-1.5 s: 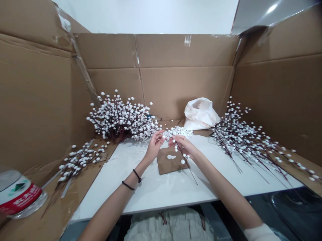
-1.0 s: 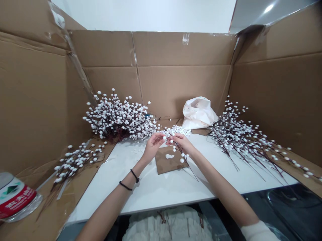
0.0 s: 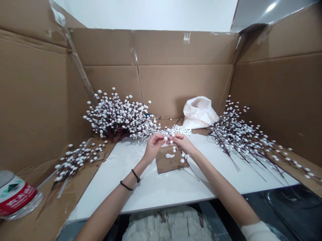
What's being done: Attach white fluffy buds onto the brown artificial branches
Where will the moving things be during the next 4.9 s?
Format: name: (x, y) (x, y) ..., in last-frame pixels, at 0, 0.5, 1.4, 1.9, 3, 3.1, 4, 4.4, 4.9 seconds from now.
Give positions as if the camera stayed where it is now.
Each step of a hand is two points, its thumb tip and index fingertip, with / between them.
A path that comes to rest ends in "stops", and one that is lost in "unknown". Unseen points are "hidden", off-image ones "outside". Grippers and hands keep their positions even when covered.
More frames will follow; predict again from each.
brown branch with white buds: (182, 153) (183, 153) (184, 154) (183, 154) (187, 147) (186, 147) (178, 155) (178, 154) (179, 165)
white fluffy bud: hidden hidden hidden hidden hidden hidden (161, 138) (161, 139) (165, 144)
left hand: (166, 140)/(163, 139) (167, 141)/(164, 140) (168, 141)/(166, 141) (168, 142)/(166, 141) (165, 137)/(167, 139) (166, 136)/(167, 138) (161, 139)/(163, 137) (163, 139)/(163, 139) (169, 144)/(169, 145)
right hand: (170, 138)/(169, 141) (170, 138)/(169, 141) (171, 139)/(170, 142) (170, 140)/(170, 143) (182, 126)/(180, 130) (180, 127)/(179, 132) (168, 139)/(169, 146) (174, 132)/(175, 139) (168, 141)/(170, 145)

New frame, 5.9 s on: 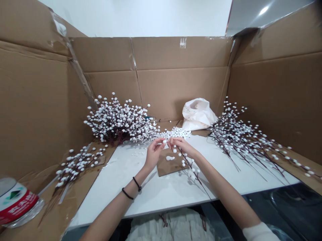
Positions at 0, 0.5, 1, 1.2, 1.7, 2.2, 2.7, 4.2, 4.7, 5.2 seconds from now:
brown branch with white buds: (189, 165) (188, 166) (189, 165) (189, 165) (189, 166) (188, 166) (178, 148) (74, 169) hidden hidden
left hand: (165, 144)/(165, 140) (165, 144)/(165, 141) (167, 145)/(166, 142) (167, 146)/(166, 143) (167, 147)/(166, 144) (167, 146)/(166, 145) (177, 178)/(178, 170) (58, 191)/(59, 192) unknown
right hand: (171, 143)/(174, 149) (170, 144)/(172, 150) (170, 145)/(174, 150) (170, 144)/(174, 150) (170, 145)/(172, 150) (168, 145)/(171, 151) (182, 121)/(183, 126) (179, 162)/(177, 167) (193, 155)/(190, 155) (224, 142)/(224, 141)

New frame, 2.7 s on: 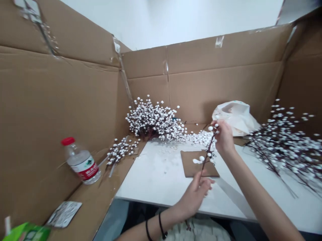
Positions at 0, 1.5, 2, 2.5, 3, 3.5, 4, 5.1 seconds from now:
brown branch with white buds: (208, 150) (119, 151) hidden hidden hidden hidden hidden hidden
left hand: (207, 179)/(207, 173) (110, 165)/(110, 166) unknown
right hand: (216, 123)/(216, 127) (208, 164)/(205, 169) (226, 160)/(221, 160) (269, 154)/(269, 152) (281, 152)/(276, 148) outside outside (299, 157)/(291, 156)

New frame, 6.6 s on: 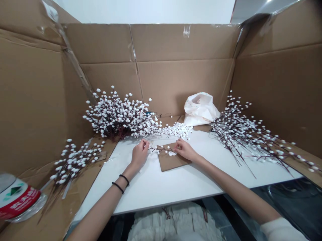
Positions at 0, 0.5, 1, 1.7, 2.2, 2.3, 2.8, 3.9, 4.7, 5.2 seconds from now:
brown branch with white buds: (163, 149) (162, 146) (169, 142) (171, 145) (171, 148) (171, 148) (172, 144) (180, 142) (187, 141) (177, 145)
left hand: (148, 143)/(148, 147) (147, 142)/(148, 145) (155, 149)/(158, 140) (155, 151)/(162, 148) (155, 152)/(161, 153) (155, 152)/(160, 154) (156, 151)/(160, 151) (164, 152)/(170, 147) (157, 149)/(164, 142) (154, 147)/(159, 139)
right hand: (174, 150)/(176, 150) (176, 146)/(177, 147) (184, 139)/(185, 142) (188, 140)/(187, 142) (188, 142)/(186, 145) (188, 143)/(186, 145) (188, 139)/(187, 141) (193, 135)/(193, 138) (204, 132)/(204, 135) (192, 137)/(192, 140)

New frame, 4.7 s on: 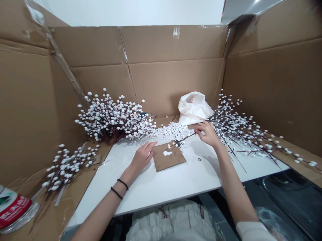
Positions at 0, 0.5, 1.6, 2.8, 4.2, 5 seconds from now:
brown branch with white buds: (181, 141) (171, 145) (185, 140) (167, 112) (157, 127) (157, 128)
left hand: (151, 150)/(157, 143) (148, 148)/(153, 140) (163, 136)/(167, 135) (156, 135)/(156, 132) (159, 137)/(158, 135) (160, 139)/(158, 138)
right hand: (197, 131)/(196, 134) (185, 136)/(185, 139) (197, 132)/(197, 135) (178, 124)/(176, 129) (164, 136)/(166, 141) (163, 137)/(165, 143)

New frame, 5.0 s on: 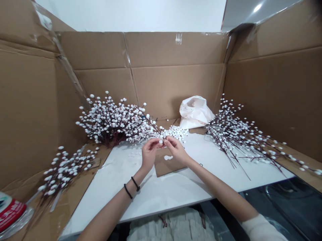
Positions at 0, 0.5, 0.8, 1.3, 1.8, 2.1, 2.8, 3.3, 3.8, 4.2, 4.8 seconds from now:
brown branch with white buds: (159, 132) (160, 133) (184, 111) (193, 113) (174, 119) (163, 123) (159, 134) (167, 138) (170, 135) (174, 130) (172, 134)
white fluffy bud: hidden hidden hidden hidden (170, 131) (159, 135) (158, 137) (163, 140) (168, 143) (167, 138) (164, 138)
left hand: (161, 143)/(160, 141) (162, 144)/(162, 142) (161, 142)/(161, 133) (178, 141)/(179, 142) (171, 132)/(172, 131) (164, 137)/(160, 131) (160, 135)/(160, 136) (172, 143)/(173, 143) (172, 144)/(171, 142) (167, 140)/(168, 137) (166, 139)/(165, 137)
right hand: (165, 141)/(167, 147) (165, 141)/(167, 148) (185, 126)/(184, 132) (193, 123)/(194, 128) (179, 128)/(183, 132) (171, 134)/(175, 137) (166, 141)/(168, 141) (168, 140)/(168, 139) (170, 136)/(171, 139) (174, 131)/(175, 136) (171, 135)/(172, 138)

